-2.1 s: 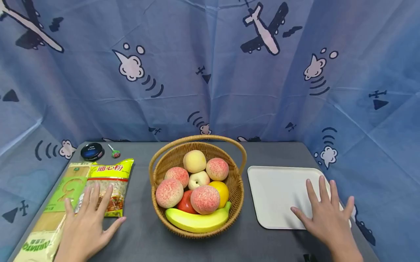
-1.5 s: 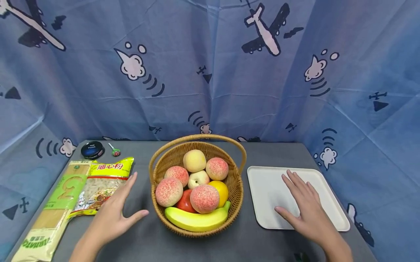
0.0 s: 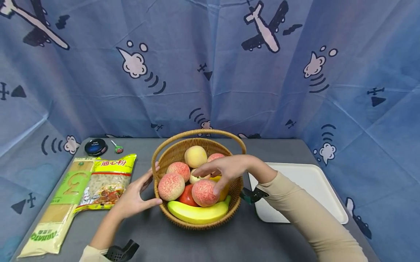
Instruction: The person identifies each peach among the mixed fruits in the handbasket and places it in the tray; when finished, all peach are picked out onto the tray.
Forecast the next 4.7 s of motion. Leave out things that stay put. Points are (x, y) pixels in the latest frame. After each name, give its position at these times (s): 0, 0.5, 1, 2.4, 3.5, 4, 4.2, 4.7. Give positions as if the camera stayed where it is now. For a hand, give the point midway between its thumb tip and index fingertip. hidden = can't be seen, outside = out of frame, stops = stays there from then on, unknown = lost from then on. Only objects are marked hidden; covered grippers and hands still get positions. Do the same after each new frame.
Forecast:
red speckled peach: (205, 193) (206, 193) (205, 190) (272, 169) (264, 168) stops
right hand: (208, 183) (210, 192) (210, 189) (280, 168) (272, 164) (273, 165) (277, 164) (281, 162)

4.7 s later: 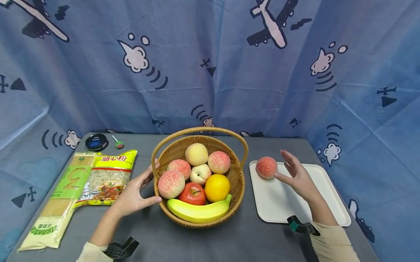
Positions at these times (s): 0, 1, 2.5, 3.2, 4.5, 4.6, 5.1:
pink and cream speckled peach: (171, 184) (171, 184) (172, 185) (178, 174) (274, 174) (281, 175) (297, 170)
right hand: (285, 162) (223, 166) (178, 182) (184, 172) (283, 172) (290, 173) (306, 166)

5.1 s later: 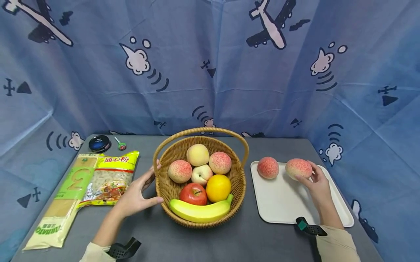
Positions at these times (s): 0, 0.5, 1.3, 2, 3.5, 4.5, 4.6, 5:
right hand: (308, 166) (303, 167) (306, 170) (308, 173) (203, 147) (200, 146) stops

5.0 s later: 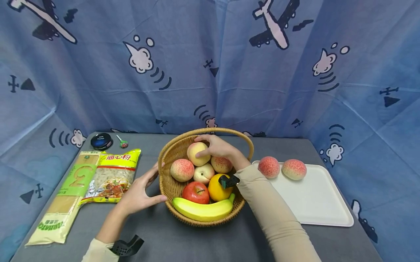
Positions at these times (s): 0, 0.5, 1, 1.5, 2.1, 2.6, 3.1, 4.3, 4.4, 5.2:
yellow peach with red blush: (198, 154) (198, 155) (198, 153) (202, 156) (245, 169) (295, 165) (322, 167) (322, 173) stops
right hand: (201, 148) (202, 150) (202, 149) (208, 153) (254, 168) (304, 165) (331, 164) unknown

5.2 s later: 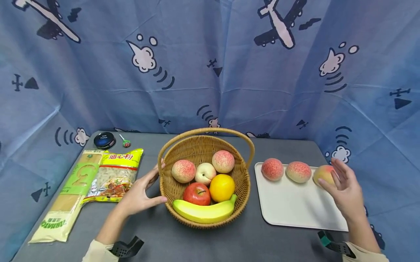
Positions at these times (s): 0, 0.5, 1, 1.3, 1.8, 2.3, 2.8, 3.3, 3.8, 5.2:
pink and cream speckled peach: (184, 171) (184, 171) (184, 171) (184, 171) (184, 171) (184, 171) (184, 171) (184, 172) (186, 168) (228, 175)
right hand: (333, 169) (299, 176) (258, 176) (233, 166) (197, 151) (192, 159) (192, 168) (192, 170) (193, 167) (236, 172)

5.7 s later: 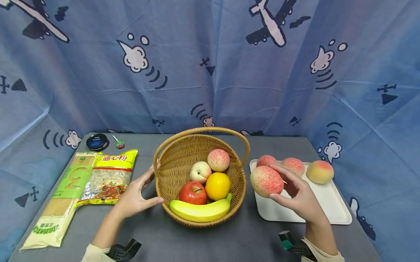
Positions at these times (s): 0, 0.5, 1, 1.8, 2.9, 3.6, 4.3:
pink and cream speckled peach: (266, 181) (274, 193) (274, 197) (268, 195) (268, 195) hidden hidden
right hand: (276, 180) (283, 189) (283, 192) (284, 190) (248, 176) (212, 148) (214, 148)

